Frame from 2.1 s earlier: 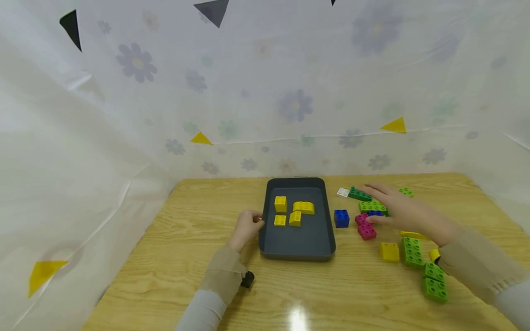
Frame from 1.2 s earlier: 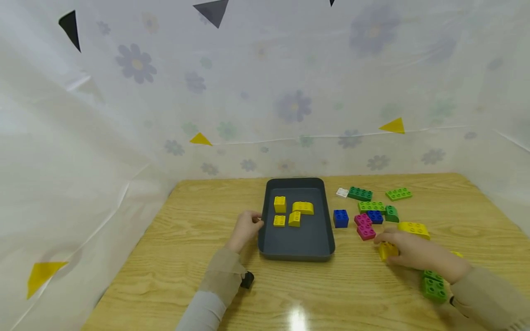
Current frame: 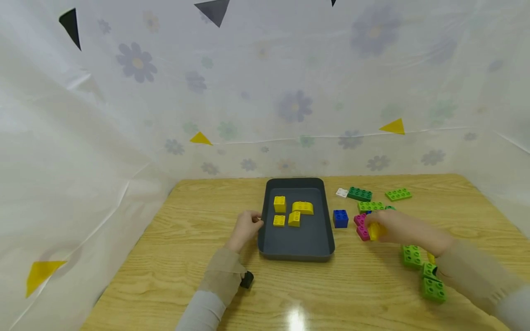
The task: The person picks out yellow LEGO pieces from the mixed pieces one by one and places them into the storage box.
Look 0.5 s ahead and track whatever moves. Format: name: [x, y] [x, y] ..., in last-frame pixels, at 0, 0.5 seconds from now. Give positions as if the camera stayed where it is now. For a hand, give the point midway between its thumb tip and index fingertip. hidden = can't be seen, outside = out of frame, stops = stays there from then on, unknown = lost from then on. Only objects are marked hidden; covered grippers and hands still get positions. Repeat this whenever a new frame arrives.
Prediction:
yellow square LEGO brick: [375, 232] [346, 210]
right hand: [373, 236] [345, 215]

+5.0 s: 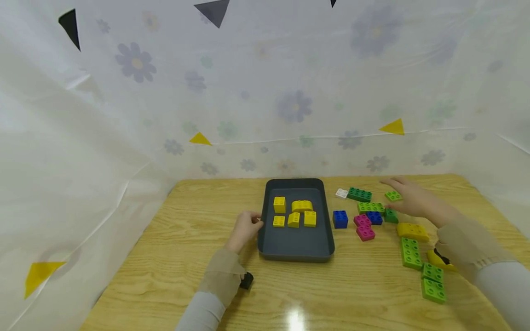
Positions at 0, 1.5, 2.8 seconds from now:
long curved yellow LEGO brick: [413, 232] [412, 230] [350, 195]
right hand: [384, 194] [412, 232] [350, 197]

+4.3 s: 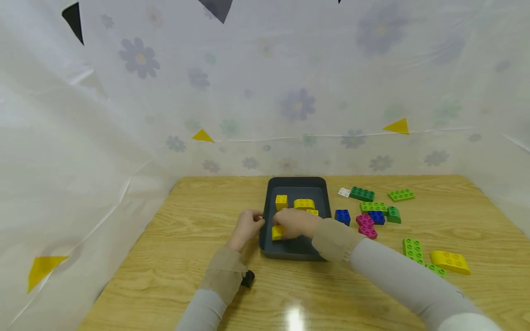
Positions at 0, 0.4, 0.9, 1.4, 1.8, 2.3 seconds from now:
right hand: [281, 234] [281, 238] [281, 240] [280, 241] [276, 225] [303, 210]

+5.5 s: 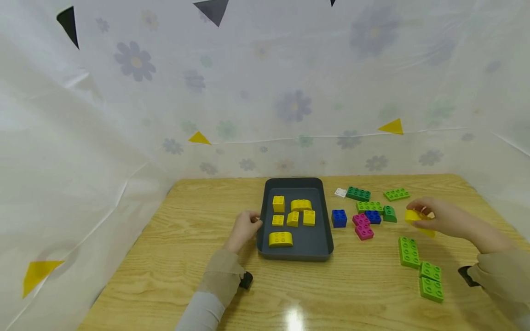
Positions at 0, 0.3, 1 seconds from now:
long curved yellow LEGO brick: [420, 222] [397, 209] [343, 192]
right hand: [410, 218] [390, 205] [339, 193]

